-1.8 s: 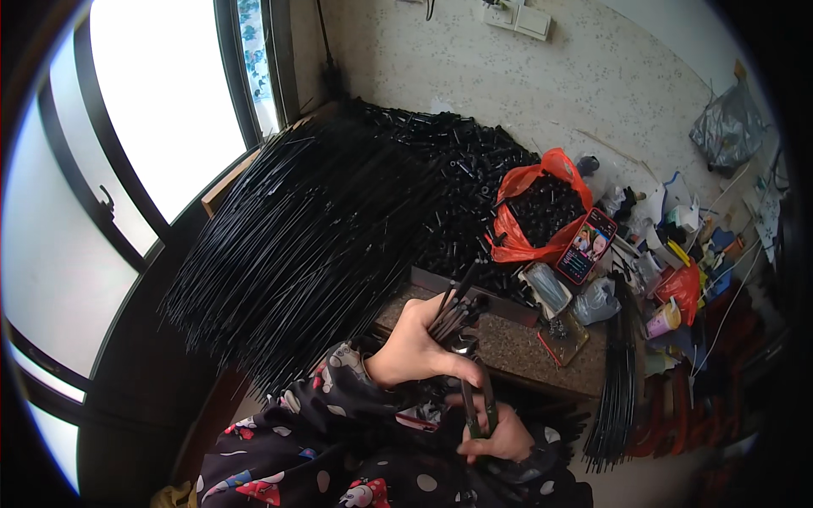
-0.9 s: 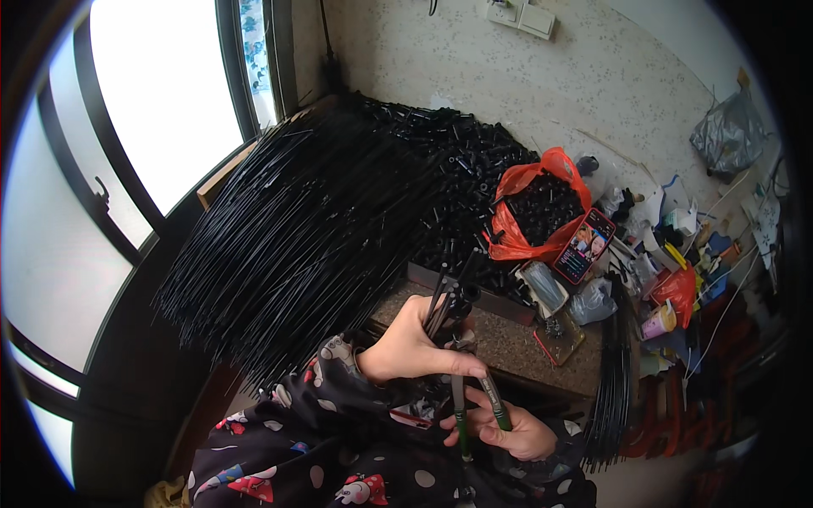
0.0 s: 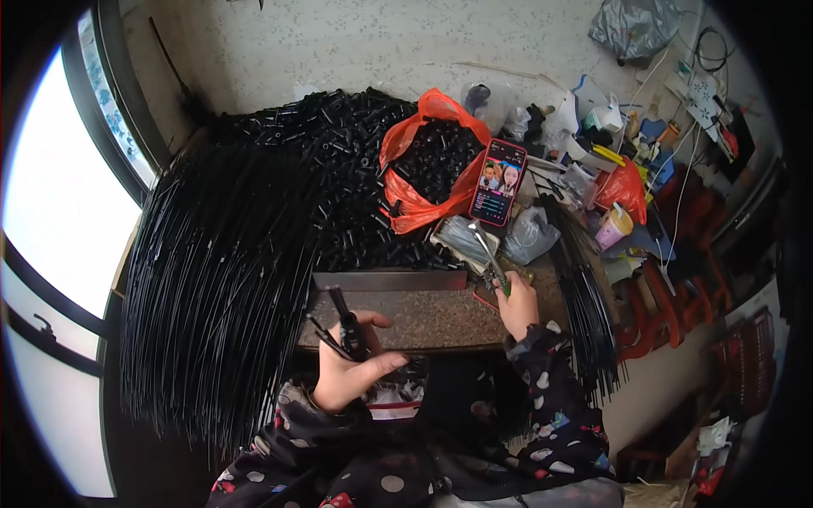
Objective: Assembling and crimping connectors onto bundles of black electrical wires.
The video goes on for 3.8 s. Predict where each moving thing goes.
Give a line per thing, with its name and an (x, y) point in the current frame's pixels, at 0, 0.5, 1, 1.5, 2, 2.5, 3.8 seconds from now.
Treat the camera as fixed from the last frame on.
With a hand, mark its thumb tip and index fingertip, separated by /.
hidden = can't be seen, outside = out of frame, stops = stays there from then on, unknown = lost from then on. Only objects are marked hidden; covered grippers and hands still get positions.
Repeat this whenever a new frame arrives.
green-handled pincers: (492, 263) (475, 262) (506, 271) (544, 347) (506, 338) (508, 344) (429, 393)
bundle of black wire ribs: (346, 335) (366, 324) (410, 343) (447, 403) (405, 362) (415, 356) (363, 332)
left hand: (399, 358)/(382, 324) (415, 350)/(401, 318) (444, 375)/(431, 331) (467, 425)/(438, 336) (447, 397)/(424, 337) (449, 390)/(416, 318) (400, 364)/(382, 348)
right hand: (492, 290)/(497, 280) (492, 277)/(494, 267) (469, 297)/(478, 291) (459, 340)/(474, 336) (434, 368)/(449, 350) (424, 371)/(441, 353) (446, 415)/(436, 390)

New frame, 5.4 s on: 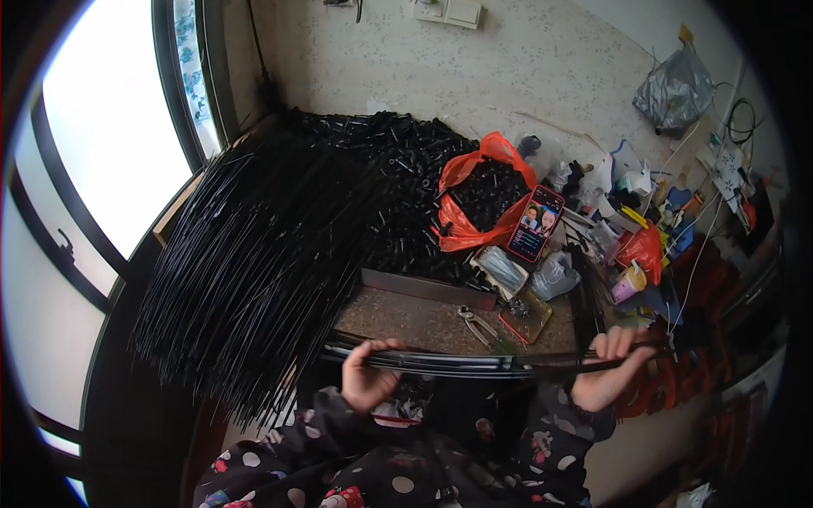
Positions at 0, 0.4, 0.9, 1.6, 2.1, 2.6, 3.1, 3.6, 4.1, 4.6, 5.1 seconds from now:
bundle of black wire ribs: (470, 364) (457, 378) (478, 345) (493, 327) (445, 349) (427, 377) (453, 348) (460, 358) (453, 365) (434, 381) (438, 377)
black plastic connector cap: hidden hidden hidden hidden (470, 313) (459, 344) (486, 327) (482, 335) (461, 348) (444, 362) (437, 355)
left hand: (368, 342)/(380, 344) (411, 395)/(405, 389) (478, 351)/(476, 338) (473, 217)/(472, 210) (455, 314)/(468, 300) (448, 346)/(460, 334) (447, 333)/(441, 319) (473, 353)/(468, 335) (465, 356)/(467, 342) (435, 362)/(452, 366) (447, 367)/(448, 351)
right hand: (653, 357)/(639, 322) (520, 359)/(512, 346) (504, 340)/(507, 333) (516, 306)/(511, 301) (482, 336)/(475, 328) (462, 356)/(471, 342) (478, 343)/(474, 322) (486, 343)/(489, 322) (462, 359)/(479, 335) (441, 379)/(481, 318) (454, 374)/(469, 366)

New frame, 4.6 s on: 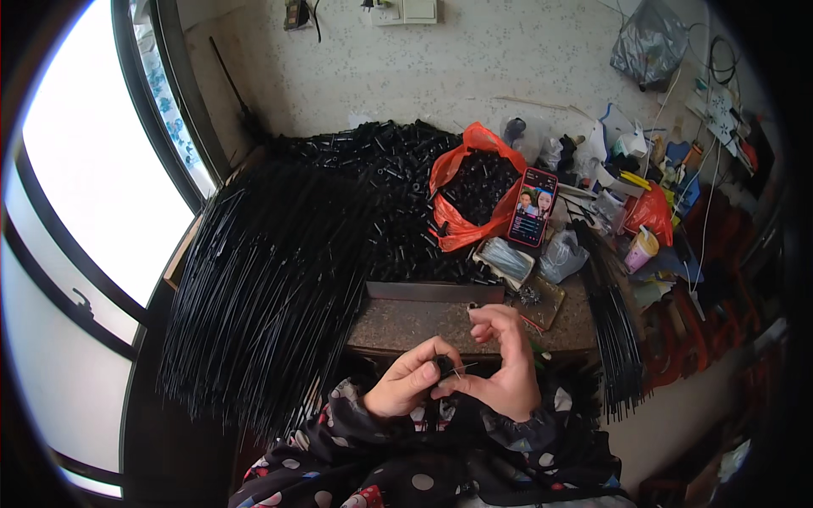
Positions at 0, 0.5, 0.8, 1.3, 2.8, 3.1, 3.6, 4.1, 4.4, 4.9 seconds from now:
green-handled pincers: (488, 318) (488, 318) (488, 318) (448, 359) (446, 392) (453, 365) (448, 384) (513, 289) (506, 277) (505, 278)
bundle of black wire ribs: (434, 385) (437, 381) (410, 361) (375, 341) (386, 347) (377, 347) (397, 349) (402, 342) (417, 342) (427, 351)
black plastic connector cap: (442, 364) (432, 359) (404, 350) (374, 330) (386, 335) (374, 336) (393, 339) (399, 334) (414, 334) (423, 345)
left hand: (430, 366)/(453, 367) (441, 371)/(445, 353) (432, 355)/(427, 363) (365, 303)/(396, 290) (431, 372)/(418, 326) (424, 373)/(411, 323) (436, 349)/(426, 328) (444, 341)/(432, 311) (455, 344)/(445, 314) (464, 354)/(459, 326)
right hand: (443, 382)/(473, 316) (455, 375)/(467, 366) (512, 365)/(518, 346) (473, 408)/(489, 397) (465, 419)/(455, 424) (475, 381)/(478, 353) (457, 419)/(441, 399) (510, 322)/(515, 317) (526, 302)/(529, 290) (524, 300)/(531, 288)

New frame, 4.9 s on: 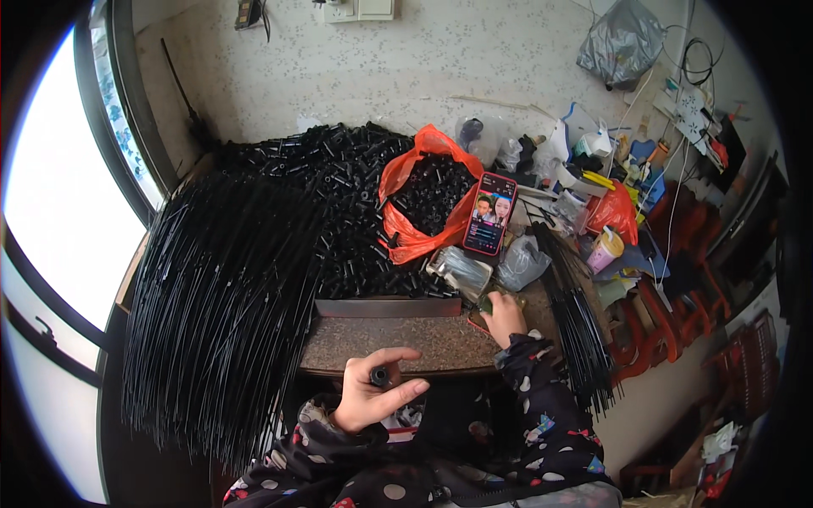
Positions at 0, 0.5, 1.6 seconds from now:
green-handled pincers: (466, 288) (471, 289) (477, 337)
bundle of black wire ribs: (382, 382) (375, 390) (386, 405)
black plastic connector cap: (379, 376) (371, 384) (387, 393)
left hand: (422, 384)/(416, 355) (417, 392)/(411, 365) (428, 415)/(421, 345)
right hand: (487, 311)/(494, 298) (492, 312)/(497, 298) (403, 392)/(424, 367)

